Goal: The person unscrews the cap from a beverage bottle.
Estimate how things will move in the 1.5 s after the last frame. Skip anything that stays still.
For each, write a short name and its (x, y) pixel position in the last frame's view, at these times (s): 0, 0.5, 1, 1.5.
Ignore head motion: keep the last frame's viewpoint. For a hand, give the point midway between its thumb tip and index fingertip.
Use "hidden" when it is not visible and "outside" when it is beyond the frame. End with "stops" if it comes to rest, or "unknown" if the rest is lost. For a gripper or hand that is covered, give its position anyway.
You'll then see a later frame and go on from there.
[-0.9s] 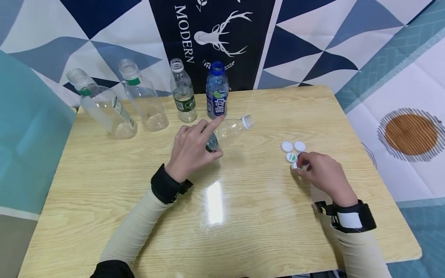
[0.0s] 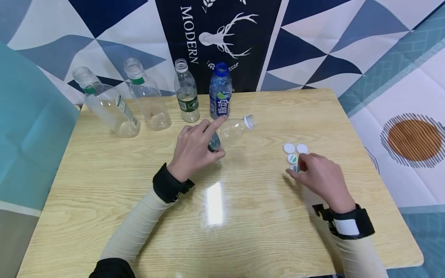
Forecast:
clear plastic bottle with dark green label: (226, 134) (222, 131) (225, 121) hidden
left hand: (230, 133) (227, 129) (239, 119) unknown
right hand: (303, 172) (274, 132) (276, 130) unknown

